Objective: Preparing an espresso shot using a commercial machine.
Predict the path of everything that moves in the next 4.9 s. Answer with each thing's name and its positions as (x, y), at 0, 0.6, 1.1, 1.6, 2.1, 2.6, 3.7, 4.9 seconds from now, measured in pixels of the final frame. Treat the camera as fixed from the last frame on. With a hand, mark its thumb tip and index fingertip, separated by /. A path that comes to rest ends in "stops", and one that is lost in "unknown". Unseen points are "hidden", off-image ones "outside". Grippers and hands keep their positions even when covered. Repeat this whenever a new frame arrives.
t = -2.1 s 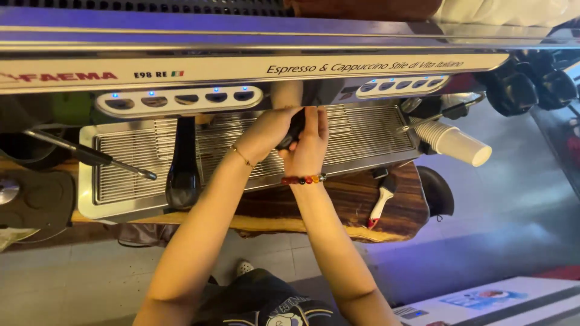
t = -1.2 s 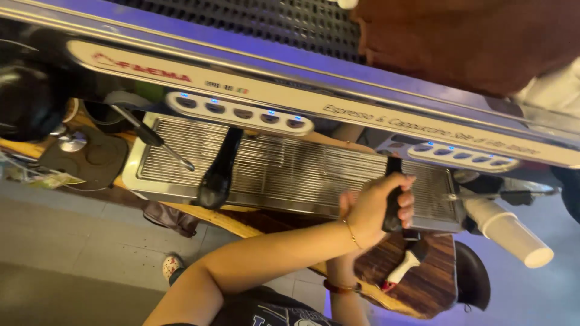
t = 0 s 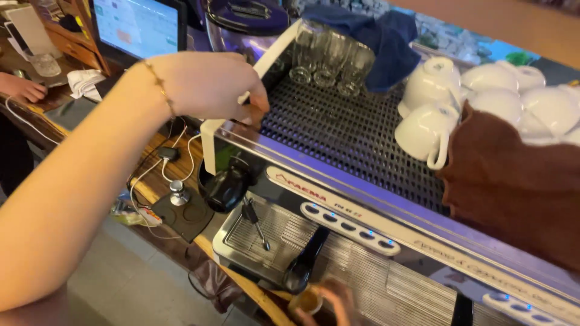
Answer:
small glass jar of coffee: (306, 302) outside outside outside outside outside outside outside
round cork lid: (253, 110) (188, 311) outside outside outside outside outside outside
left hand: (248, 123)/(262, 109) outside/(195, 300) outside outside outside outside unknown
right hand: (308, 305)/(319, 288) (266, 324)/(265, 310) outside outside outside outside outside unknown

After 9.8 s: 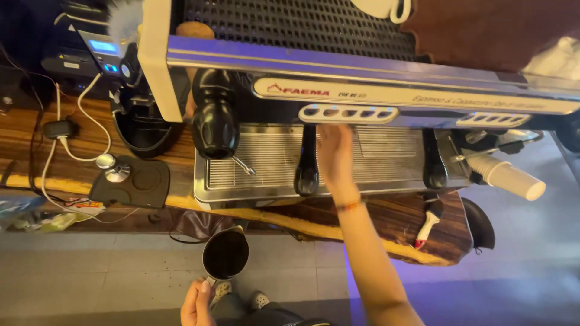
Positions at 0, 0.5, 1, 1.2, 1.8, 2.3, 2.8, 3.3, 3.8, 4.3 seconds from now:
black-handled portafilter: (433, 158) (433, 158) (433, 158) (433, 158) (433, 158) (433, 158) (433, 158) (433, 158) (433, 158) (524, 143)
black-handled portafilter: (307, 158) (273, 173) (290, 175) (293, 175) (298, 176) (286, 167) (325, 184) (345, 174) stops
stainless steel pitcher: (226, 254) (223, 251) (213, 259) (218, 258) (230, 259) (240, 256) (233, 261) (275, 264) (324, 252) (332, 247)
left hand: (204, 286)/(208, 297) (198, 280)/(204, 288) (189, 285)/(193, 295) (194, 283)/(195, 295) (206, 279)/(205, 293) (216, 275)/(215, 285) (207, 276)/(205, 287) (251, 272)/(247, 282) (301, 262)/(299, 272) (312, 260)/(311, 271)
right hand: (338, 120)/(328, 121) (280, 146)/(282, 161) (276, 171)/(274, 188) (277, 174)/(277, 190) (302, 150)/(299, 161) (289, 150)/(284, 164) (319, 167)/(320, 177) (439, 171)/(426, 167) (473, 139)/(437, 131) (445, 153)/(448, 157)

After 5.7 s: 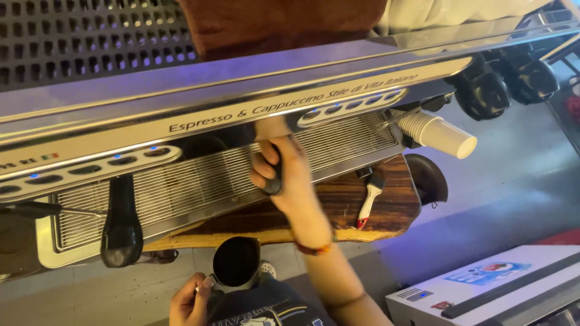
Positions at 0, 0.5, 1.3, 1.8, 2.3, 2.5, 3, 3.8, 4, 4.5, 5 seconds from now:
black-handled portafilter: (275, 165) (320, 169) (327, 167) (327, 167) (327, 167) (327, 167) (327, 167) hidden hidden hidden hidden
black-handled portafilter: (121, 220) (121, 220) (121, 220) (121, 220) (74, 227) (61, 231) (354, 262) (424, 210) (412, 211) (411, 206) (422, 237)
stainless steel pitcher: (236, 263) (260, 180) (282, 142) (289, 145) (289, 145) (289, 145) (289, 145) hidden hidden hidden hidden
left hand: (207, 281)/(206, 294) (233, 195)/(238, 203) (265, 126)/(264, 137) (251, 239)/(241, 217) (184, 310)/(180, 297) (164, 319)/(158, 306) (232, 306)/(242, 296) (359, 259)/(367, 247) (363, 258)/(371, 246) (385, 262)/(388, 250) (425, 257)/(421, 252)
right hand: (277, 137)/(280, 145) (302, 150)/(292, 148) (355, 175)/(369, 162) (302, 198)/(310, 200) (67, 197)/(79, 213) (62, 203)/(70, 221) (347, 302)/(339, 310) (413, 231)/(421, 223) (411, 228)/(417, 219) (416, 230)/(412, 228) (389, 263)/(389, 252)

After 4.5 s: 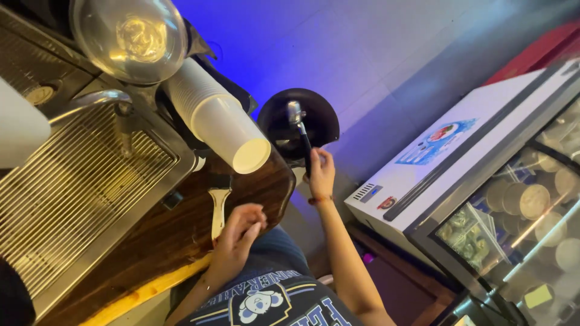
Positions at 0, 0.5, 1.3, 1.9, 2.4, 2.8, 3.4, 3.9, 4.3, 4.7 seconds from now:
black-handled portafilter: (300, 127) (298, 178) (297, 184) (282, 146) (272, 132) (271, 136) (272, 139) (273, 136) (271, 135) (275, 132)
white brush with red tip: (218, 203) (218, 203) (322, 213) (324, 155) (323, 131) (321, 141) (308, 144) (316, 133) (316, 139) (324, 137)
left hand: (257, 227)/(259, 212) (291, 211)/(293, 200) (280, 205)/(277, 220) (279, 172)/(273, 173) (266, 152)/(253, 152) (266, 154)/(253, 156) (265, 157)/(250, 161) (266, 156)/(252, 161) (264, 155)/(250, 158) (263, 162)/(258, 160)
right hand: (314, 152)/(313, 148) (276, 215)/(277, 200) (313, 214)/(319, 206) (331, 154)/(322, 145) (326, 128)/(320, 133) (317, 140)/(315, 141) (301, 145)/(300, 144) (307, 145)/(307, 141) (323, 141)/(311, 129) (332, 130)/(327, 136)

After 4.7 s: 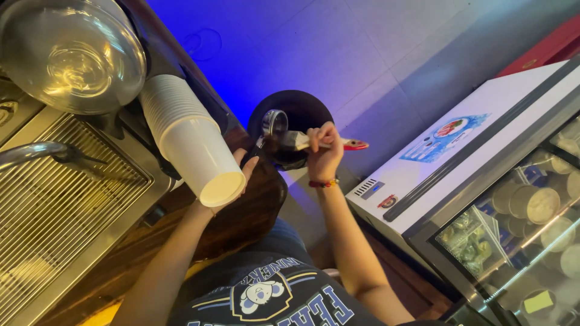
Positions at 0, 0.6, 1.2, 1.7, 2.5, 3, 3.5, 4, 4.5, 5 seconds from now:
black-handled portafilter: (265, 137) (266, 137) (254, 160) (261, 171) (181, 277) outside outside outside outside outside
white brush with red tip: (317, 142) (330, 159) (348, 184) (302, 235) (202, 195) outside outside outside outside hidden
left hand: (254, 166)/(249, 164) (253, 163)/(241, 157) (248, 183)/(250, 186) (249, 193)/(249, 201) (196, 306)/(199, 301) outside outside outside outside outside
right hand: (328, 130)/(323, 138) (328, 157)/(337, 156) (356, 183)/(366, 178) (339, 222)/(347, 215) (248, 157)/(233, 146) outside outside outside outside outside

